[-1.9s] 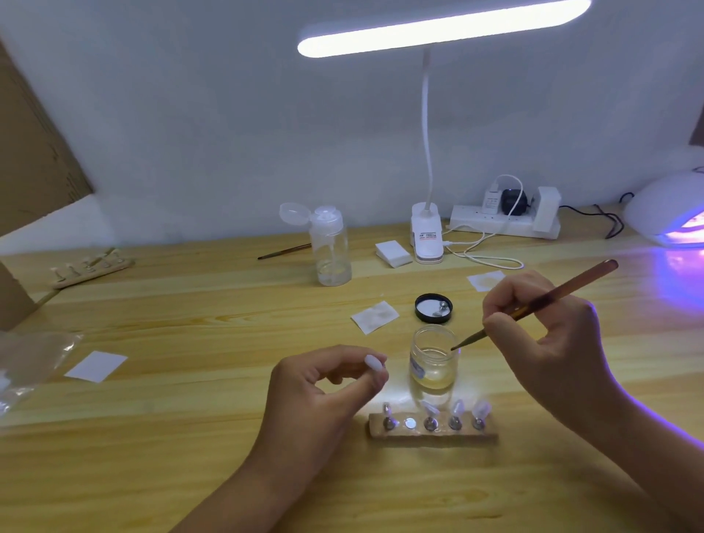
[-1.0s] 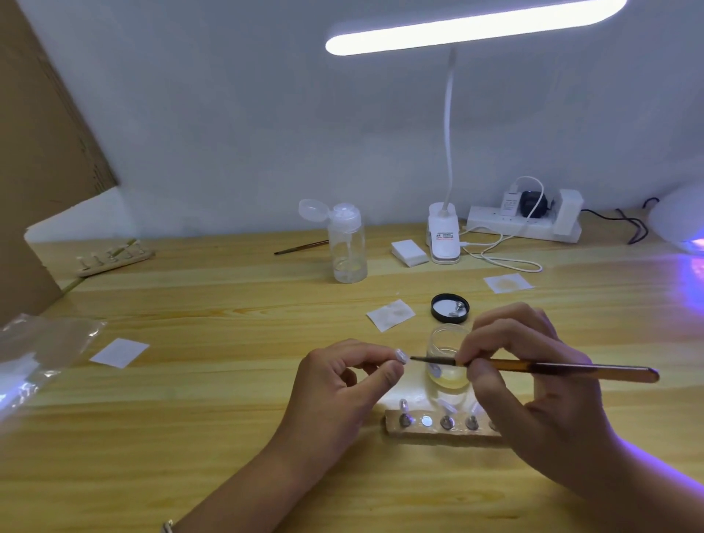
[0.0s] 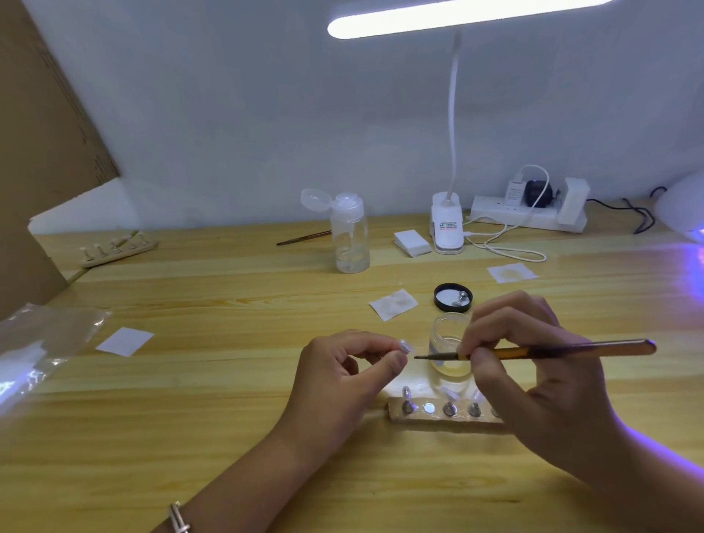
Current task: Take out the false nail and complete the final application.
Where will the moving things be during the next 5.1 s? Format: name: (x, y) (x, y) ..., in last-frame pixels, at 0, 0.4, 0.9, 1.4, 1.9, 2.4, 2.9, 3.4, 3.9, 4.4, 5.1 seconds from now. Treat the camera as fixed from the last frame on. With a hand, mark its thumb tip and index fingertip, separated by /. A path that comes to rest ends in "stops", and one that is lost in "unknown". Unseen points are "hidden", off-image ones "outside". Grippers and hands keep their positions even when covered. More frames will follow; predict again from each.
brown-handled nail brush: (536, 352) (534, 348) (534, 349) (529, 337) (528, 352) (554, 330) (563, 302) (561, 293) (502, 305) (500, 308) (529, 342)
false nail on metal peg: (405, 347) (406, 347) (406, 345) (404, 343) (401, 340) (407, 345) (436, 393) stops
false nail on metal peg: (450, 397) (450, 397) (450, 397) (450, 397) (450, 397) (450, 397) (450, 397) (450, 397) (456, 405) (418, 346) (407, 343)
left hand: (404, 352)/(411, 346) (405, 355)/(412, 349) (404, 349)/(409, 342) (408, 347)/(413, 345) (409, 348)/(412, 341) (416, 354)/(417, 350) (433, 402)/(437, 397) (451, 412)/(450, 397) (459, 406)/(458, 398) (433, 357)/(425, 345) (416, 348)/(411, 343)
right hand: (472, 345)/(460, 353) (471, 341)/(458, 346) (472, 341)/(459, 353) (474, 330)/(459, 337) (468, 343)/(453, 353) (493, 319)/(477, 325) (512, 293)/(490, 302) (513, 288)/(496, 296) (472, 313)/(469, 323) (472, 317)/(473, 330) (471, 331)/(455, 333)

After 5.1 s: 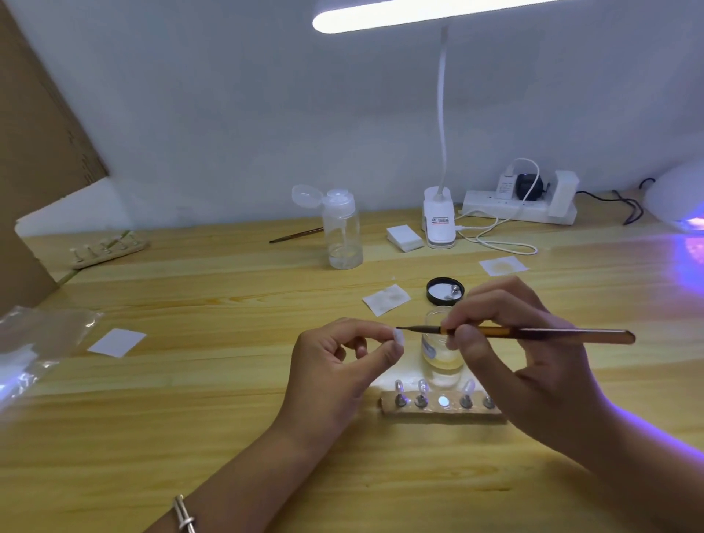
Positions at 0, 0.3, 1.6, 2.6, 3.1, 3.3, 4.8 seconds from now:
brown-handled nail brush: (516, 333) (522, 341) (502, 326) (509, 339) (513, 339) (509, 326) (514, 331)
right hand: (459, 324)/(443, 326) (462, 336)/(451, 346) (455, 323)/(445, 329) (454, 333)/(439, 335) (457, 333)/(445, 343) (458, 319)/(444, 321) (459, 322)/(443, 327)

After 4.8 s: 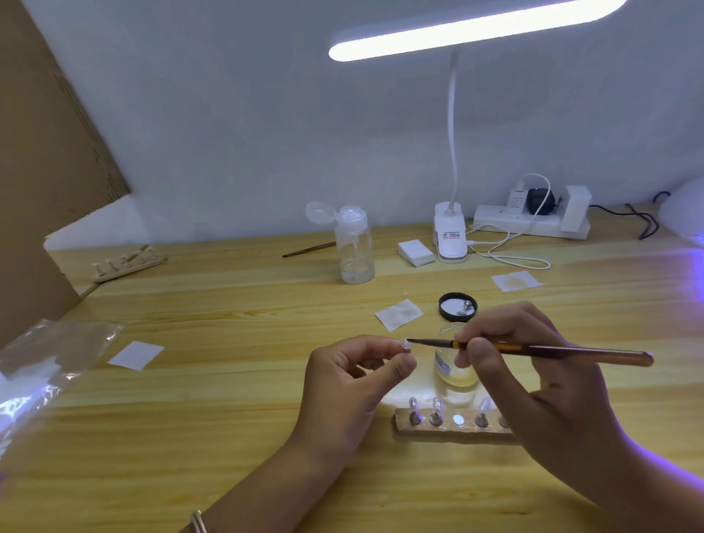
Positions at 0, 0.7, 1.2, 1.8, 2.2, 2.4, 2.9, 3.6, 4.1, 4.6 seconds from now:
brown-handled nail brush: (530, 351) (567, 312) (565, 304) (560, 299) (522, 308) (515, 310) (504, 316) (509, 313) (542, 308) (528, 338)
wooden nail stand strip: (459, 424) (459, 424) (459, 424) (455, 423) (435, 426) stops
false nail on metal peg: (406, 346) (433, 364) (471, 411) (452, 409) (431, 409) stops
false nail on metal peg: (483, 408) (483, 408) (483, 408) (483, 408) (461, 408) (463, 411) (465, 407) (404, 337) (403, 340) (406, 344)
left hand: (421, 359)/(414, 350) (443, 373)/(436, 372) (484, 422)/(477, 391) (473, 430)/(458, 407) (480, 431)/(466, 408) (474, 420)/(463, 412) (466, 398)/(458, 405) (410, 346)/(412, 339) (404, 349)/(407, 342) (409, 352)/(414, 347)
right hand: (474, 341)/(458, 345) (510, 305)/(495, 319) (517, 296)/(498, 311) (516, 294)/(499, 304) (486, 311)/(485, 325) (480, 315)/(481, 327) (476, 321)/(479, 336) (479, 316)/(481, 332) (501, 318)/(504, 334) (480, 329)/(465, 329)

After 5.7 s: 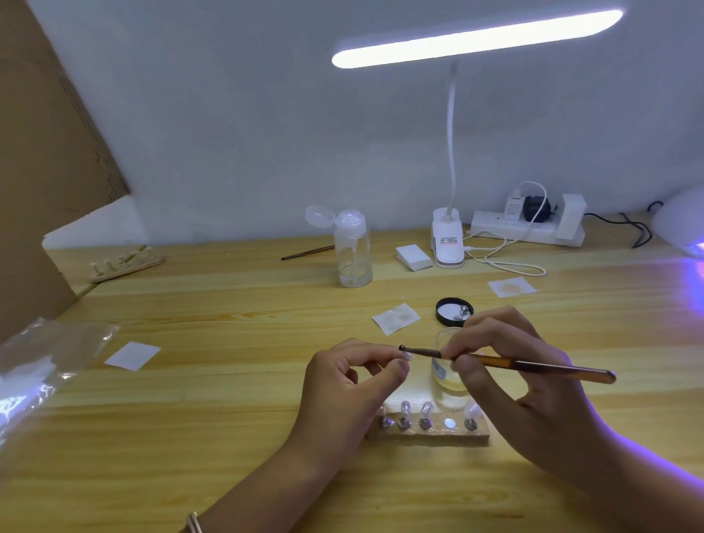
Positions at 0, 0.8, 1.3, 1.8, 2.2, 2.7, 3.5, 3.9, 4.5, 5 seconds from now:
brown-handled nail brush: (507, 363) (517, 368) (525, 357) (509, 355) (512, 352) (500, 360) (505, 361) (511, 362) (516, 366) (520, 360)
left hand: (408, 362)/(413, 355) (410, 358)/(414, 355) (408, 355)/(414, 355) (407, 353)/(414, 351) (408, 353)/(415, 351) (403, 352)/(409, 352) (402, 357)/(412, 355) (402, 358)/(413, 356) (402, 350)/(407, 342) (406, 351)/(411, 346)

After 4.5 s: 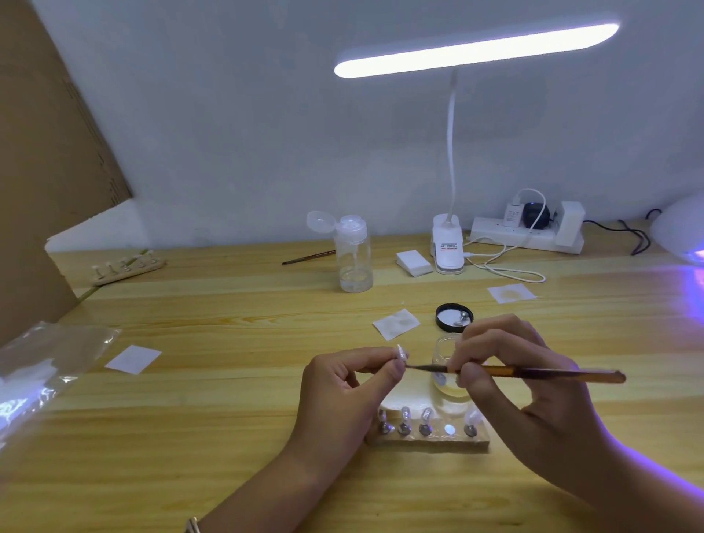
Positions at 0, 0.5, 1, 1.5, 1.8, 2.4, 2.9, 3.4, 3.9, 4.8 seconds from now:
brown-handled nail brush: (516, 373) (520, 367) (536, 347) (541, 335) (543, 333) (515, 318) (502, 328) (520, 320) (548, 316) (531, 356)
false nail on metal peg: (401, 353) (401, 350) (417, 362) (463, 420) (455, 417) hidden hidden (454, 417) stops
false nail on metal peg: (473, 418) (473, 418) (473, 418) (473, 418) (473, 418) (473, 418) (480, 430) (390, 340) (386, 339) (402, 343)
left hand: (402, 356)/(407, 348) (406, 356)/(411, 352) (428, 373)/(429, 370) (470, 425)/(461, 412) (469, 427)/(451, 416) (487, 443)/(473, 417) (484, 422)/(474, 416) (403, 346)/(399, 340) (390, 345)/(393, 342) (405, 348)/(408, 342)
right hand: (464, 363)/(453, 368) (466, 358)/(451, 360) (486, 333)/(473, 333) (494, 322)/(480, 322) (496, 318)/(483, 322) (480, 320)/(482, 335) (471, 334)/(474, 348) (486, 325)/(486, 341) (506, 321)/(509, 337) (481, 340)/(462, 332)

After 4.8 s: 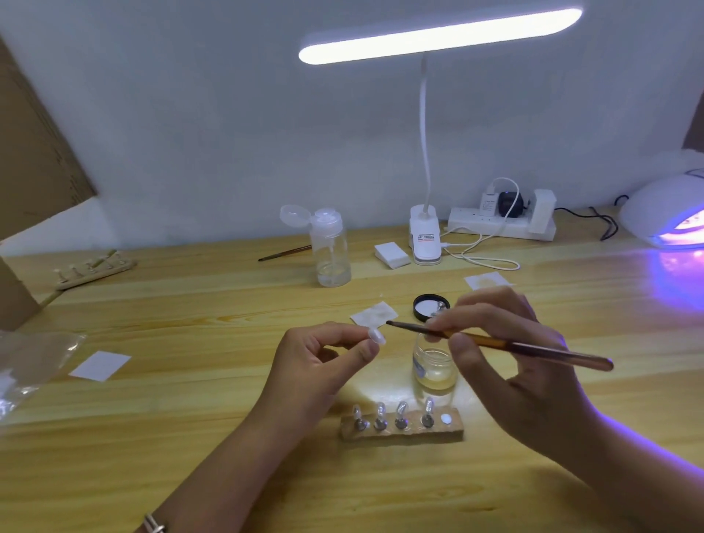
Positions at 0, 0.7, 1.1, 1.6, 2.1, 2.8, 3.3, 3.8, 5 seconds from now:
brown-handled nail brush: (500, 344) (484, 351) (495, 355) (496, 358) (502, 357) (501, 356) (502, 371) (502, 368) (491, 375)
right hand: (452, 330)/(433, 323) (438, 344)/(420, 339) (448, 349)/(429, 355) (446, 351)/(428, 355) (451, 350)/(433, 356) (451, 345)/(433, 323) (451, 365)/(433, 356) (451, 363)/(431, 354) (445, 370)/(427, 364)

